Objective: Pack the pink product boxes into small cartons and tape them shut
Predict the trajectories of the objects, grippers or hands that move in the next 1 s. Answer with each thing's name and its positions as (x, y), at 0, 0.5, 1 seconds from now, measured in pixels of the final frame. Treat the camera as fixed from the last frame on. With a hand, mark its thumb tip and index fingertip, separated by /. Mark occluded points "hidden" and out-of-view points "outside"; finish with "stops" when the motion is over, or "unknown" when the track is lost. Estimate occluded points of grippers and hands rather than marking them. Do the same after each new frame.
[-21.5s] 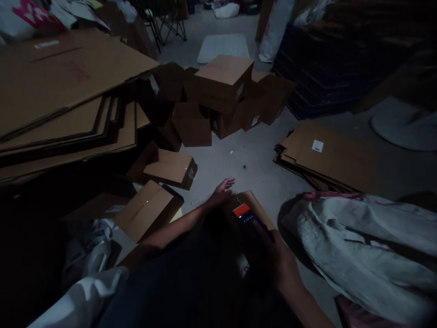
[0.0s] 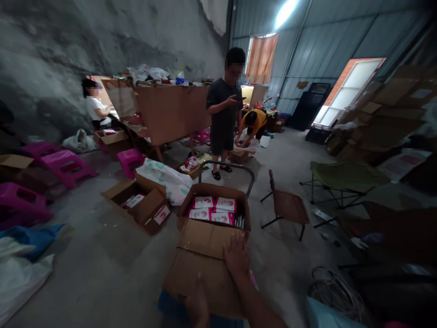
large taped cardboard carton: (207, 264) (225, 199) (241, 172)
open carton of pink product boxes: (214, 208) (233, 171) (248, 153)
blue platform trolley with metal handle: (210, 248) (228, 193) (243, 168)
left hand: (198, 273)/(201, 293) (220, 203)/(217, 210) unknown
right hand: (227, 245)/(234, 235) (239, 192)/(245, 188) (251, 167)/(256, 166)

